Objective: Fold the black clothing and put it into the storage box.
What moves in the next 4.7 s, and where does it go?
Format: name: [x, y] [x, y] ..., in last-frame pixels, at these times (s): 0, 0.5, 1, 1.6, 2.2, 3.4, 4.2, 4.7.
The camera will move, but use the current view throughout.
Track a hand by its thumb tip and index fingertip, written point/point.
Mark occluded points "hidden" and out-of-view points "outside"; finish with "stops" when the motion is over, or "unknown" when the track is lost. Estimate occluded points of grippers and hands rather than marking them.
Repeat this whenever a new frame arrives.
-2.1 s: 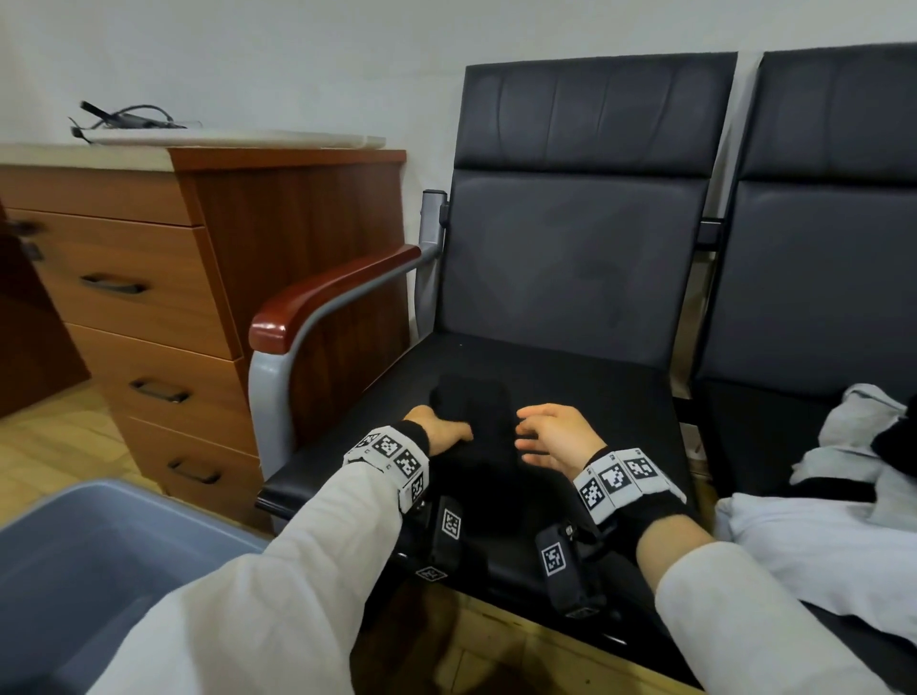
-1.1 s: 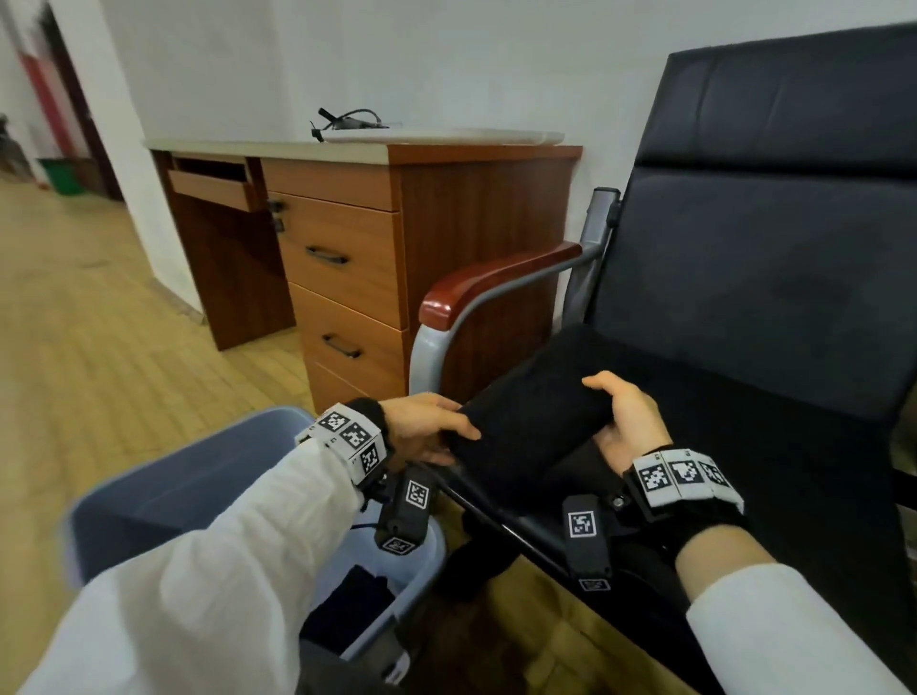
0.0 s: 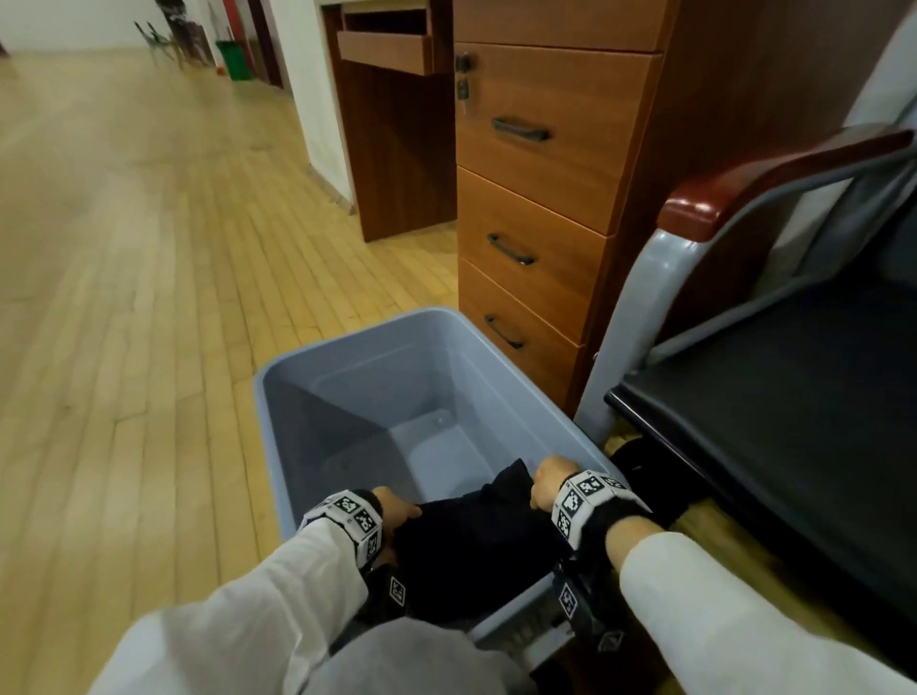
black folded garment: [473, 547] [479, 555] [575, 621] stops
right hand: [533, 495]/[542, 495] [532, 501]/[544, 505] [632, 387]/[624, 388] outside unknown

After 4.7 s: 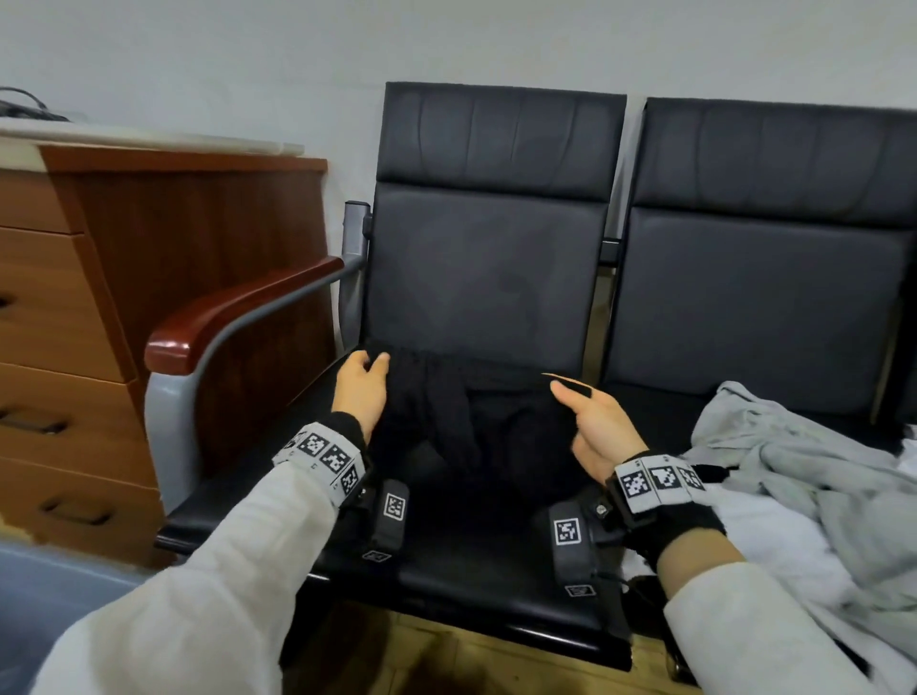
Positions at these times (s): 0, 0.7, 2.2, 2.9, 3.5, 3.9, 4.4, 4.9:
black garment with white tag: [473, 423] [480, 443] [476, 356] [458, 441] [473, 258] [436, 495] [438, 487] [437, 444]
left hand: [381, 350]/[389, 363] [337, 415]/[346, 418] [252, 207]/[272, 197] [185, 185]/[212, 186] [220, 96]/[224, 100] [210, 466]/[217, 469] [227, 420]/[224, 428] [314, 372]/[309, 380]
right hand: [550, 388]/[536, 381] [615, 398]/[605, 391] [760, 261]/[745, 254] [749, 246]/[731, 233] [750, 157]/[738, 147] [638, 472]/[638, 483] [642, 414]/[629, 415] [570, 384]/[576, 407]

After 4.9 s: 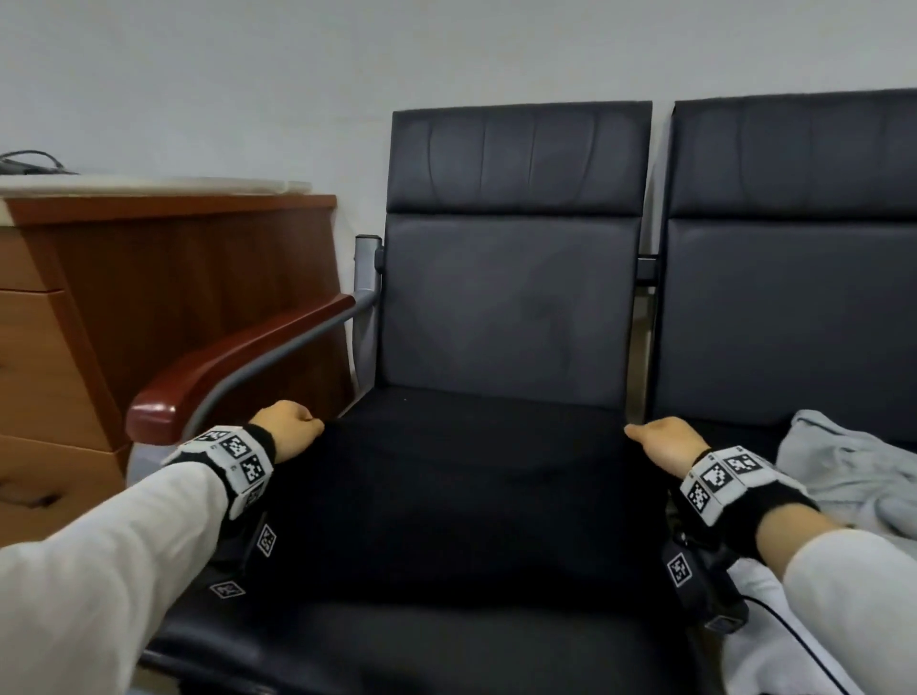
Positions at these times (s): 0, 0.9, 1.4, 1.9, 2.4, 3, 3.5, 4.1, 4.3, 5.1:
black garment with white tag: [466, 509] [483, 517] [548, 516] [423, 545] [465, 538] [469, 546] [413, 535] [399, 529] [405, 531] [398, 554]
left hand: [321, 428]/[315, 437] [457, 498]/[463, 482] [566, 562]/[557, 506] [379, 467]/[411, 520] [385, 525]/[370, 493] [460, 470]/[458, 514] [399, 516]/[400, 518] [381, 508]/[332, 526] [393, 493]/[373, 509] [344, 580]/[349, 575]
right hand: [619, 427]/[628, 454] [624, 507]/[627, 514] [634, 424]/[639, 437] [399, 479]/[439, 448] [550, 512]/[568, 513] [479, 510]/[472, 490] [456, 510]/[463, 462] [462, 519]/[468, 488] [471, 514]/[466, 508] [444, 468]/[462, 451]

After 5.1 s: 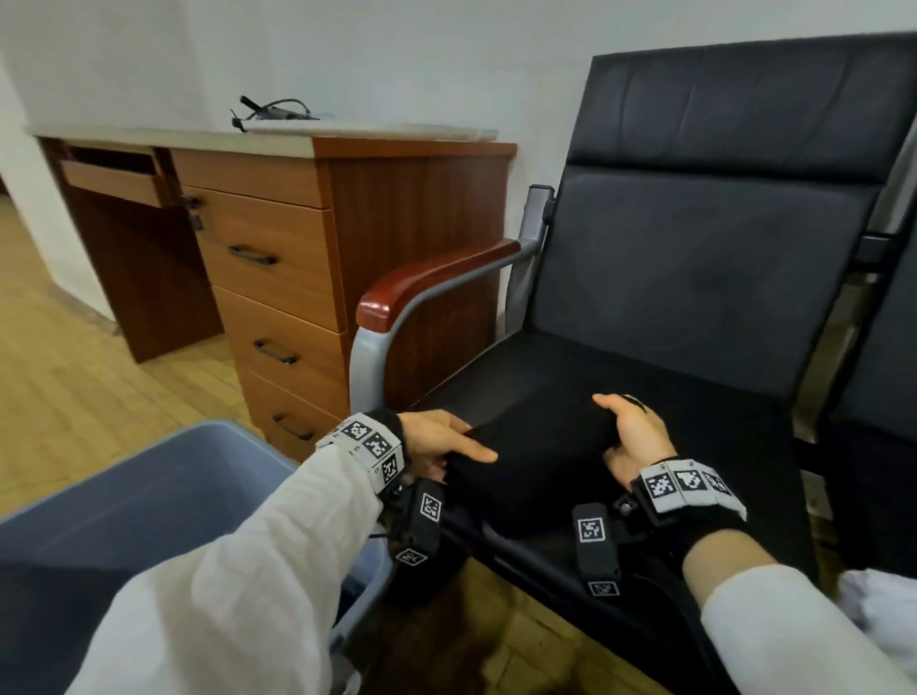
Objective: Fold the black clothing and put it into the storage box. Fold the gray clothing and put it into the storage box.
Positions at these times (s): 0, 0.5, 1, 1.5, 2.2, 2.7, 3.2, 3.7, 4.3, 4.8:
black garment with white tag: [537, 456] [295, 451] [203, 563] [218, 604] [201, 631] hidden hidden hidden hidden hidden
left hand: [495, 459]/[496, 459] [248, 453]/[252, 452] [148, 586]/[150, 582] [160, 615]/[158, 623] [169, 525]/[164, 530] unknown
right hand: [587, 401]/[603, 394] [360, 423]/[380, 350] [276, 510]/[260, 499] [264, 556]/[255, 562] [233, 468]/[219, 465] [428, 395]/[417, 389] [847, 521]/[828, 506] outside outside outside

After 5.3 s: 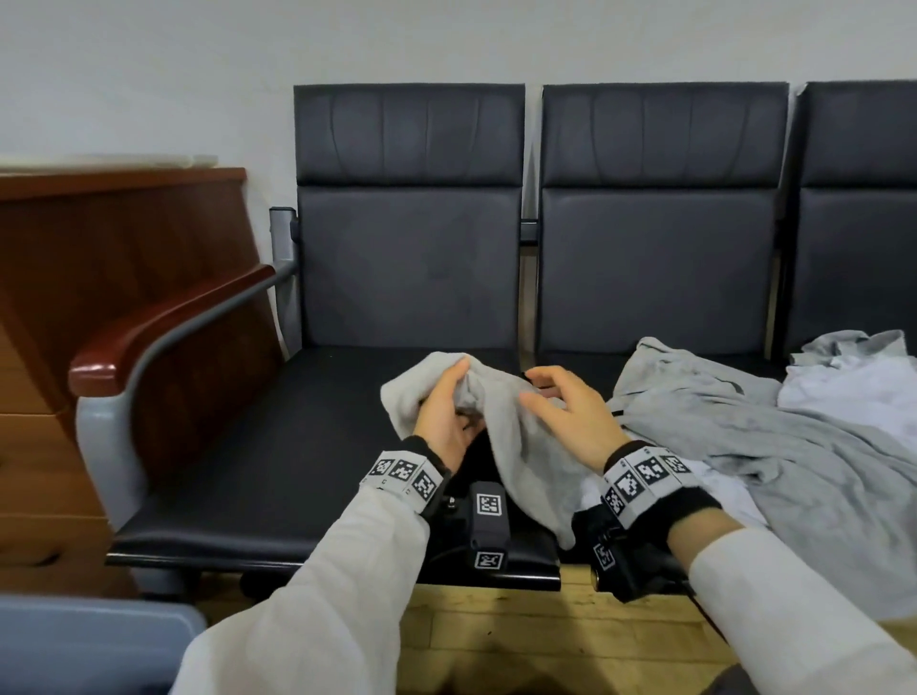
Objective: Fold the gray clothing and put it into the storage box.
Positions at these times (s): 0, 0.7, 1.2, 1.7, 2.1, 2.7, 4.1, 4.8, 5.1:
gray garment: [502, 423] [426, 432] [435, 448] [417, 465] [440, 497] [408, 474] [398, 459] [368, 296] [388, 321]
left hand: [474, 362]/[484, 377] [327, 383]/[308, 416] [351, 463]/[353, 436] [416, 446]/[427, 421] [399, 455]/[427, 466] [312, 430]/[313, 447] [224, 431]/[231, 443] [103, 133]/[131, 147] [40, 49]/[64, 84]
right hand: [518, 393]/[521, 378] [536, 392]/[532, 406] [512, 409]/[508, 421] [458, 444]/[434, 446] [477, 452]/[433, 430] [499, 463]/[492, 447] [555, 398]/[559, 411] [654, 136]/[635, 152] [650, 99]/[632, 111]

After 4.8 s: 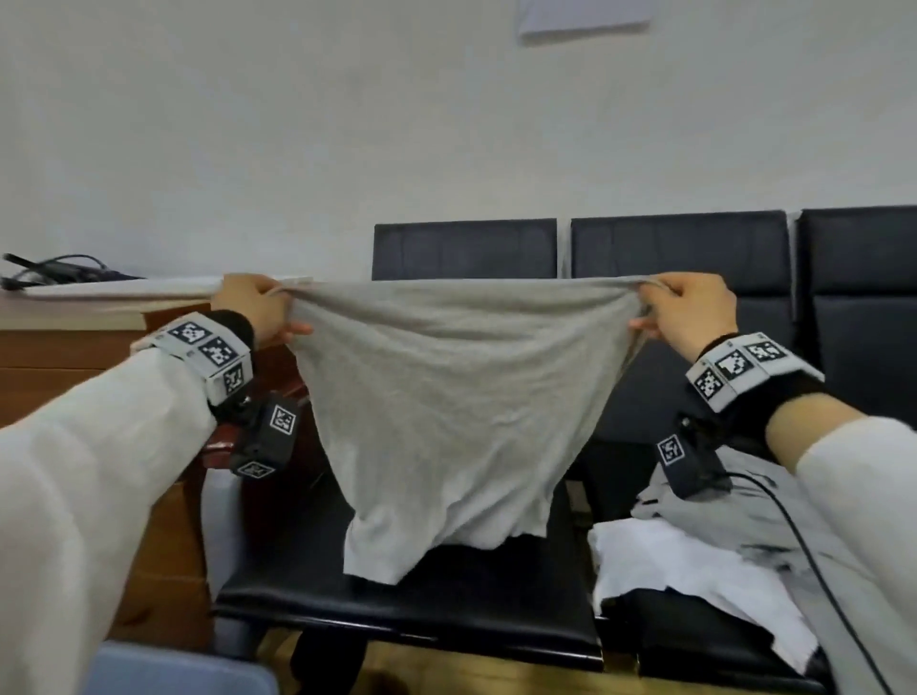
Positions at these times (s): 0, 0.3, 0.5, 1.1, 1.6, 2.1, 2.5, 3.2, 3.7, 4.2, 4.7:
gray garment: [451, 401] [466, 419] [472, 467] [458, 319] [456, 541] [448, 506] [456, 508] [468, 511] [493, 500] [443, 490] [444, 514]
left hand: [282, 293]/[294, 298] [263, 252]/[268, 267] [326, 337]/[296, 334] [294, 228]/[308, 223] [297, 547]/[305, 544] [317, 467]/[332, 473] [350, 455]/[340, 452] [409, 525]/[408, 497] [498, 526]/[497, 513] [398, 461]/[414, 484] [397, 506]/[389, 500]
right hand: [648, 284]/[636, 295] [641, 264]/[630, 271] [619, 306]/[608, 310] [624, 255]/[609, 242] [609, 513]/[596, 523] [583, 447]/[575, 450] [544, 448]/[557, 454] [546, 516]/[563, 512] [564, 453]/[563, 452] [438, 455]/[443, 442] [504, 488]/[509, 488]

